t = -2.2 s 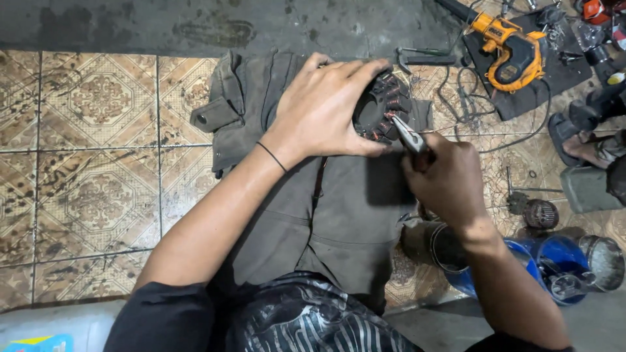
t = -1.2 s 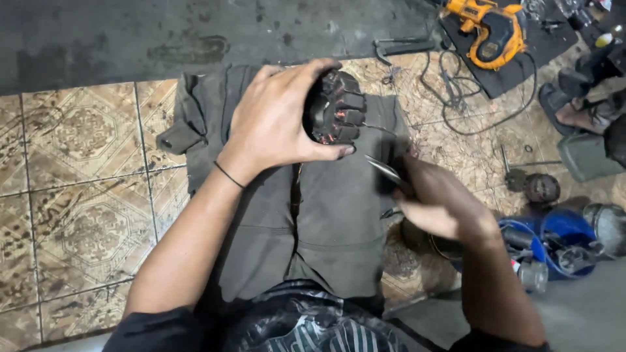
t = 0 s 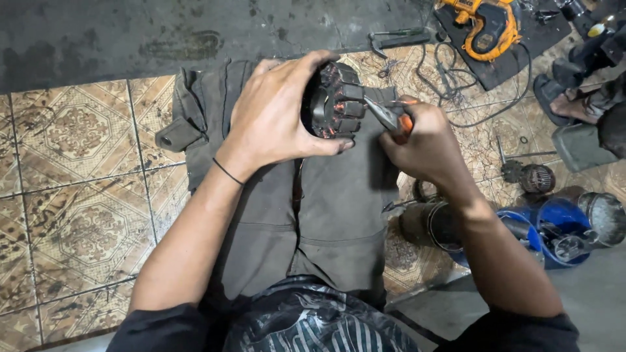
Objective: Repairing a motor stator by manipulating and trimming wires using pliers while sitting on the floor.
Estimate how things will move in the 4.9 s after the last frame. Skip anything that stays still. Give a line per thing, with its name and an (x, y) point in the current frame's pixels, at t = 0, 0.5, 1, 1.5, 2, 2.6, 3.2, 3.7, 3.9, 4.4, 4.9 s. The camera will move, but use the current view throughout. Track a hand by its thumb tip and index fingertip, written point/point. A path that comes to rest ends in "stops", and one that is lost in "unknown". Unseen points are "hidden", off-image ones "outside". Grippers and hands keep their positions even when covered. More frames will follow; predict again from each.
round motor stator with copper windings: (334, 102) (335, 103) (338, 104) (337, 104) (344, 102) (347, 102) (355, 104) (361, 101) (352, 89) (353, 104) (346, 100)
orange-handled needle-nose pliers: (393, 120) (394, 113) (396, 132) (387, 141) (400, 134) (395, 119) (387, 124) (405, 122) (414, 126) (404, 137) (418, 157)
left hand: (342, 145)/(326, 55) (339, 148)/(333, 57) (344, 150)/(337, 54) (349, 145)/(330, 51) (352, 145)/(332, 51) (356, 145)/(334, 48) (361, 143)/(342, 51) (374, 139)/(339, 50) (384, 135)/(323, 35) (367, 156)/(334, 52) (350, 147)/(328, 45)
right hand: (386, 136)/(399, 142) (384, 127)/(383, 113) (388, 155)/(385, 137) (386, 165)/(395, 146) (403, 156)/(409, 128) (388, 133)/(406, 138) (384, 142)/(401, 145) (409, 153)/(406, 134) (416, 161)/(419, 131) (398, 163)/(406, 137) (414, 181)/(420, 152)

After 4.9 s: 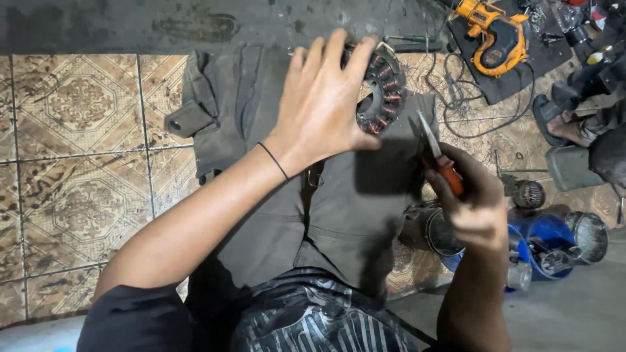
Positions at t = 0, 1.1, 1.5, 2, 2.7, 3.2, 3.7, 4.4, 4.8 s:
orange-handled needle-nose pliers: (437, 156) (396, 155) (392, 148) (403, 148) (411, 142) (428, 130) (408, 136) (432, 119) (418, 111)
left hand: (372, 141)/(370, 34) (374, 135)/(358, 35) (374, 134)/(360, 34) (365, 142)/(366, 38) (366, 140)/(364, 40) (365, 142)/(366, 45) (363, 141)/(360, 47) (364, 141)/(370, 44) (361, 137)/(364, 47)
right hand: (431, 180)/(440, 152) (412, 169)/(401, 144) (403, 162)/(397, 138) (393, 182)/(389, 150) (401, 169)/(405, 156) (438, 161)/(432, 147) (410, 167)/(417, 152) (437, 146)/(434, 135) (421, 138)/(420, 118)

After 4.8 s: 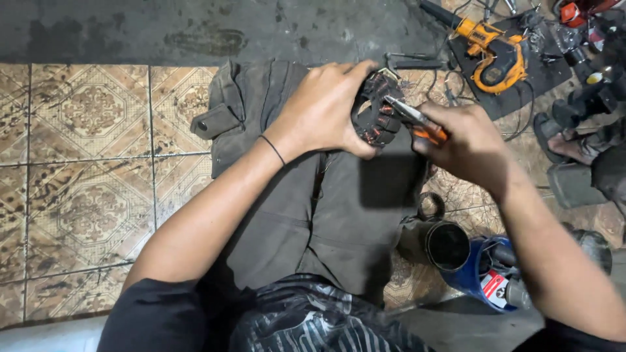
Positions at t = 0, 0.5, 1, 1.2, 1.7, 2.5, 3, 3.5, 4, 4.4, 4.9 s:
round motor stator with copper windings: (377, 109) (375, 108) (368, 105) (368, 106) (368, 107) (365, 108) (361, 111) (359, 116) (360, 117) (371, 115) (389, 108)
orange-handled needle-nose pliers: (420, 122) (432, 157) (393, 167) (390, 174) (379, 173) (386, 168) (391, 168) (401, 165) (397, 154) (410, 142) (431, 131)
left hand: (367, 147)/(370, 63) (369, 149)/(369, 59) (371, 147)/(359, 56) (372, 144)/(360, 57) (372, 147)/(360, 60) (366, 148)/(357, 62) (375, 140)/(358, 56) (380, 110)/(373, 76) (379, 104)/(354, 71) (393, 89)/(358, 72) (411, 73)/(376, 79)
right hand: (423, 148)/(421, 129) (435, 193)/(422, 176) (385, 194)/(386, 167) (380, 197)/(381, 168) (366, 191)/(372, 167) (373, 190)/(382, 166) (377, 189)/(374, 165) (386, 186)/(383, 171) (381, 174)/(378, 163) (387, 163)/(394, 148) (413, 141)/(428, 139)

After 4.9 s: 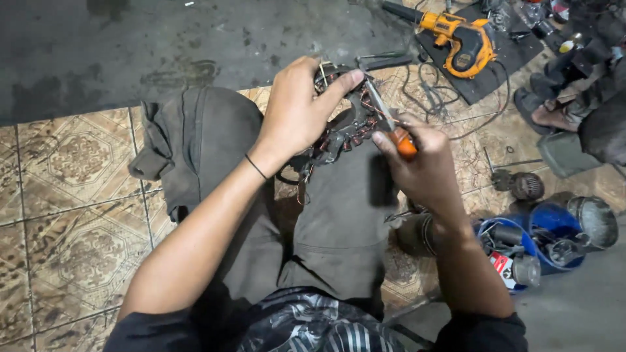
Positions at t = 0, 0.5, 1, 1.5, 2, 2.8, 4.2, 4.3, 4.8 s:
round motor stator with copper windings: (344, 113) (347, 112) (352, 114) (344, 110) (352, 117) (358, 134) (364, 155) (362, 150) (364, 141)
orange-handled needle-nose pliers: (393, 128) (400, 128) (431, 130) (424, 131) (415, 156) (403, 173) (420, 170) (418, 147) (418, 157)
left hand: (356, 76)/(327, 86) (357, 71)/(338, 98) (357, 86)/(343, 76) (349, 87)/(331, 80) (365, 113)/(335, 94) (377, 154)/(368, 116) (373, 170)/(372, 136) (369, 165)/(368, 127) (373, 159)/(371, 118)
right hand: (377, 141)/(392, 136) (391, 135)/(394, 114) (417, 135)/(423, 125) (422, 142)/(418, 145) (413, 176)/(403, 170) (390, 182)/(388, 189) (403, 176)/(409, 195) (401, 156)/(403, 172) (394, 165)/(399, 182)

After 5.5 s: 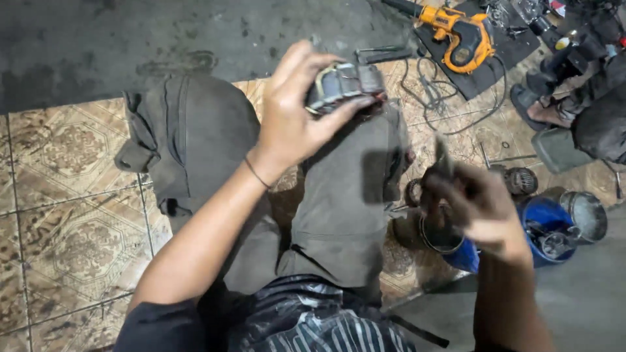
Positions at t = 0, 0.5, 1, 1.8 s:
round motor stator with copper windings: (345, 90) (372, 145) outside (256, 49)
orange-handled needle-nose pliers: (444, 176) (422, 104) outside (312, 82)
left hand: (360, 104)/(339, 65) (363, 158)/(365, 116) outside (270, 68)/(257, 32)
right hand: (432, 177)/(425, 188) (409, 117)/(413, 122) outside (310, 92)/(316, 101)

